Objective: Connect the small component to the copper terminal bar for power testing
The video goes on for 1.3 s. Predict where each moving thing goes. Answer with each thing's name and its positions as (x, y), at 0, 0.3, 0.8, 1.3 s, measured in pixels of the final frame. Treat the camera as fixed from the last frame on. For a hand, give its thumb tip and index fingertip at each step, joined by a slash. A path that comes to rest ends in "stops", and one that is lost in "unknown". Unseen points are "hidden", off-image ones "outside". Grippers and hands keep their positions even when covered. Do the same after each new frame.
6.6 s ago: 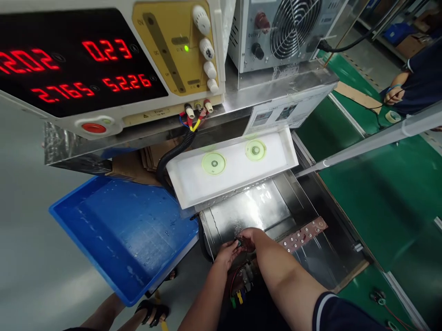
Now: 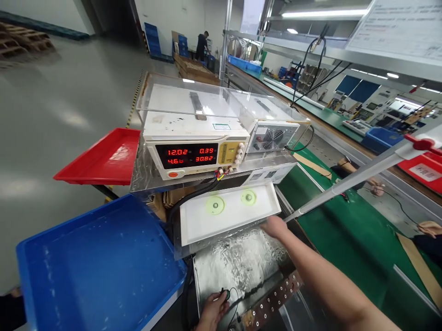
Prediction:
right hand: (260, 224)/(266, 223) (256, 153)/(256, 154) (242, 146)/(243, 153) (242, 145)/(242, 153)

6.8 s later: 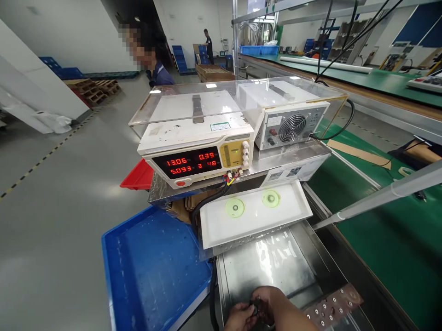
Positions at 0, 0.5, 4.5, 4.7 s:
small black pump with wires: (256, 306) (257, 306) (248, 302) (248, 300)
left hand: (256, 304)/(250, 307) (256, 303)/(249, 306) (250, 293)/(245, 301) (251, 296)/(245, 302)

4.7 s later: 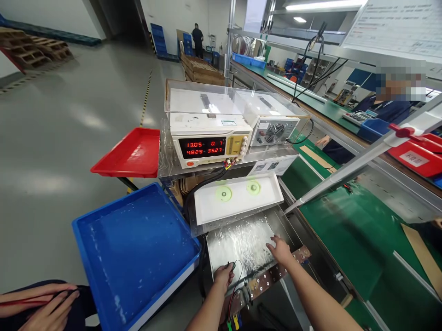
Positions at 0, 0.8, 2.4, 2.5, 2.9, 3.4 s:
left hand: (234, 262)/(229, 267) (230, 261)/(226, 265) (234, 265)/(233, 266) (236, 262)/(233, 266) (235, 263)/(232, 266) (202, 211)/(208, 215)
right hand: (270, 244)/(271, 237) (270, 216)/(273, 213) unknown

